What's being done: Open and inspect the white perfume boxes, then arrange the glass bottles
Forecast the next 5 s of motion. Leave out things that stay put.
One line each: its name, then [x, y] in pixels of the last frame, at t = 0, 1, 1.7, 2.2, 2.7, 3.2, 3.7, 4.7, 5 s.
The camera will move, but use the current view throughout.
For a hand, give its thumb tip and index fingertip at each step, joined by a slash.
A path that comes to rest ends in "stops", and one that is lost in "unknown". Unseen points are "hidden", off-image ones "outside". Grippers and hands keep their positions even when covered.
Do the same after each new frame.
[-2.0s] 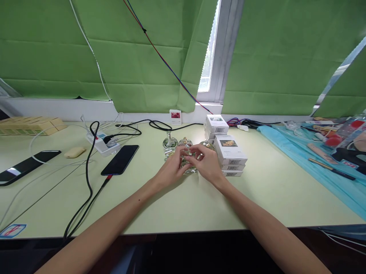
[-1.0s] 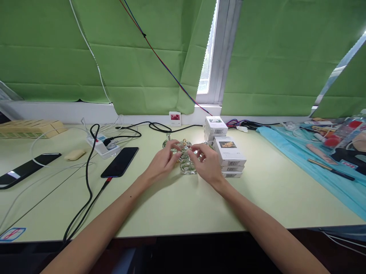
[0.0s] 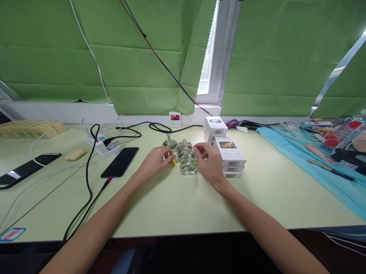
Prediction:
silver spray pump: [171, 156] [169, 158] [175, 150] [184, 154] [188, 154] stops
left hand: [175, 155]/[172, 158] [173, 159]/[166, 157] [178, 150]/[177, 151] [183, 158]/[185, 155] [186, 159]/[183, 152] [192, 167]/[185, 162] [191, 168]/[185, 168] [189, 168]/[189, 165] [189, 167]/[189, 165]
right hand: [196, 148]/[194, 152] [196, 149]/[194, 152] [184, 160]/[183, 149] [186, 161]/[180, 152] [197, 149]/[192, 140] [197, 148]/[194, 142] [194, 150]/[190, 147] [190, 154]/[186, 152] [189, 155]/[186, 152]

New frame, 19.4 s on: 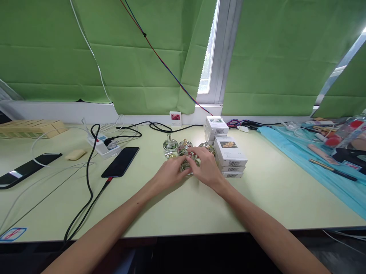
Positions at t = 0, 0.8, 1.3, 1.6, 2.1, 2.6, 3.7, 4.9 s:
clear glass perfume bottle: [187, 165] [187, 165] [187, 165] [186, 165] [187, 166] [187, 166] [186, 166] [163, 147]
silver spray pump: [190, 155] [191, 155] [189, 155] [189, 155] [190, 156] [191, 156] [188, 154] [161, 138]
left hand: [189, 168]/[187, 168] [192, 168]/[188, 168] [190, 168]/[190, 165] [191, 169]/[189, 165] [192, 169]/[189, 167] [192, 169]/[186, 171] [191, 169]/[188, 165] [169, 147]/[162, 146]
right hand: [190, 158]/[185, 154] [188, 158]/[189, 158] [189, 157]/[185, 155] [189, 157]/[186, 157] [189, 157]/[189, 159] [187, 158]/[192, 160] [189, 154]/[189, 157] [195, 149]/[193, 150]

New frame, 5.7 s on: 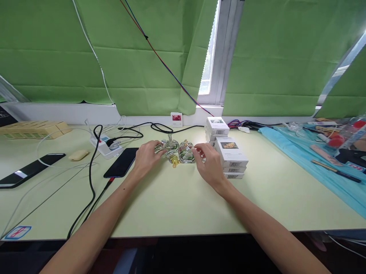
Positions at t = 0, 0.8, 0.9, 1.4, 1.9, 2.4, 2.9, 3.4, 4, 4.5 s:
clear glass perfume bottle: [161, 149] [162, 150] [163, 150] [164, 149] [166, 150] [168, 147] stops
left hand: [164, 150]/[161, 146] [169, 152]/[165, 150] [169, 152]/[165, 151] [170, 151]/[165, 149] [170, 152]/[167, 145] [168, 149]/[164, 146] [179, 158]/[174, 161] [181, 163]/[173, 163] stops
right hand: [194, 150]/[193, 152] [194, 150]/[193, 152] [194, 150]/[193, 152] [194, 150]/[192, 152] [193, 151]/[192, 153] [193, 151]/[192, 153] [196, 156]/[192, 150] [198, 157]/[195, 147] [199, 161]/[200, 147] [199, 161]/[200, 149]

